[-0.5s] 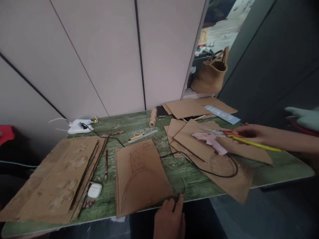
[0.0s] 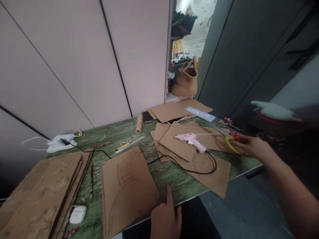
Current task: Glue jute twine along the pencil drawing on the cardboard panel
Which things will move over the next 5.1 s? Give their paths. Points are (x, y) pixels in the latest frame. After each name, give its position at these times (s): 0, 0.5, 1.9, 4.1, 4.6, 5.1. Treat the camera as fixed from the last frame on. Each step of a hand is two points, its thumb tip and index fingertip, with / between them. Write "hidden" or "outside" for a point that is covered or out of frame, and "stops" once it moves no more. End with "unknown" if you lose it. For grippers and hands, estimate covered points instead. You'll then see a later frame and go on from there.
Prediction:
scissors with red and yellow handles: (228, 136) hidden (224, 145) stops
pink hot glue gun: (192, 140) (192, 140) (192, 140) (189, 137) (185, 127) (169, 132)
cut strand of jute twine: (172, 179) (153, 189) (147, 181) hidden hidden hidden
left hand: (175, 208)/(168, 186) (145, 196)/(148, 188) (137, 188)/(138, 189) unknown

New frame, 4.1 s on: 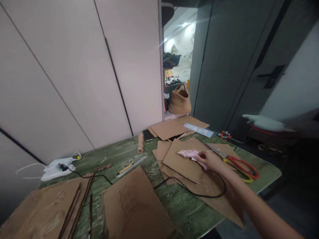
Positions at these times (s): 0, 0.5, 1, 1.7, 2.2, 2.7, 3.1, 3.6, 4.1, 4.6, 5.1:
pink hot glue gun: (192, 155) (187, 145) (172, 153) outside outside outside outside outside outside outside (130, 238)
right hand: (192, 156)/(198, 159) (188, 146)/(188, 150) (173, 157)/(173, 160) outside outside outside outside outside outside outside outside

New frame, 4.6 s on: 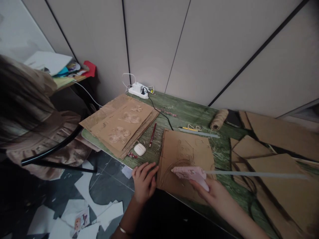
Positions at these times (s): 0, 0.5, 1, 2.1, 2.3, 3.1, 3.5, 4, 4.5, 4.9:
pink hot glue gun: (192, 175) (193, 173) (195, 173) (203, 166) (202, 166) (315, 159) outside (318, 196) stops
cut strand of jute twine: (211, 206) (211, 206) (211, 206) (211, 206) (211, 206) (211, 206) (211, 206) (220, 196) (237, 191) (211, 191)
left hand: (151, 175)/(158, 168) (150, 175)/(159, 168) (151, 174)/(159, 167) (150, 174)/(157, 166) (150, 173)/(157, 166) (150, 170)/(158, 165) (161, 170)/(157, 161) unknown
right hand: (191, 179)/(200, 193) (192, 178)/(200, 191) (193, 178)/(197, 188) (200, 171)/(207, 184) (199, 170)/(207, 181) outside/(297, 170) (312, 189)/(318, 201) (231, 178)/(232, 188) (257, 191)/(243, 193) (246, 193)/(238, 197)

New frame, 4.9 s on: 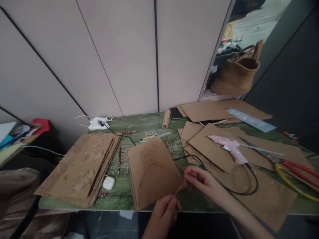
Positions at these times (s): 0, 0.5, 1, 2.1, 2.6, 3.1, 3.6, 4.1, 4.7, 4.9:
cut strand of jute twine: (180, 187) (163, 201) (148, 192) (143, 192) (142, 192) (142, 190) (144, 180) stops
left hand: (176, 196)/(182, 212) (162, 204)/(170, 218) (126, 213)/(131, 209) (137, 218)/(143, 209) (137, 216)/(142, 209) (137, 216)/(142, 210) (135, 216)/(141, 214) (138, 202)/(143, 199) (138, 199)/(141, 197) (138, 199)/(142, 196)
right hand: (182, 176)/(186, 182) (162, 201)/(164, 205) (145, 197)/(149, 200) (144, 198)/(145, 198) (144, 198)/(143, 196) (145, 198)/(143, 198) (148, 187)/(146, 188) (146, 188)/(146, 188) stops

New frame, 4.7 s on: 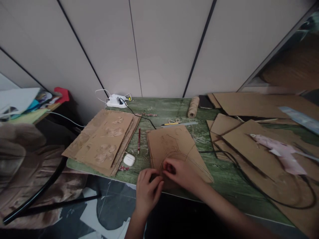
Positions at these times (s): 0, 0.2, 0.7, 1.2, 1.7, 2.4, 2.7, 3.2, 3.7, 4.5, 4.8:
cut strand of jute twine: (165, 161) (165, 161) (167, 157) (166, 159) (166, 157) (166, 157) (166, 157) (173, 153) (173, 153) (173, 153) (175, 153)
left hand: (159, 180)/(163, 179) (159, 180)/(163, 178) (156, 176)/(160, 175) (159, 176)/(163, 172) (159, 175)/(163, 172) (159, 176)/(162, 171) (159, 176)/(162, 171) (154, 174)/(157, 170) (185, 180)/(181, 169) (203, 189)/(196, 195) (164, 175)/(158, 184)
right hand: (166, 172)/(165, 171) (165, 172)/(165, 172) (169, 167)/(168, 168) (166, 165)/(167, 166) (168, 163)/(167, 164) (168, 164)/(168, 162) (167, 164)/(167, 160) (192, 163)/(191, 165) (198, 197)/(185, 188) (211, 225)/(200, 210) (195, 173)/(188, 171)

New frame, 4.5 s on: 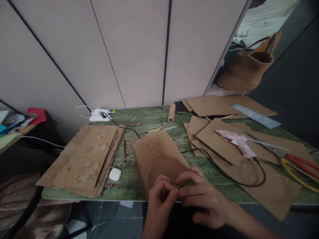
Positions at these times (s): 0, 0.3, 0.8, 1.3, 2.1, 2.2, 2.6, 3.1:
left hand: (178, 189)/(176, 196) (146, 183)/(143, 194) (118, 190)/(119, 191) (149, 176)/(153, 169) (151, 176)/(155, 171) (151, 177)/(154, 171) (151, 177)/(154, 173) (148, 175)/(152, 174)
right hand: (187, 222)/(182, 211) (174, 175)/(169, 174) (160, 165)/(162, 165) (161, 162)/(164, 163) (158, 163)/(161, 161) (158, 163)/(160, 160) (157, 164)/(160, 159) (156, 167)/(159, 159)

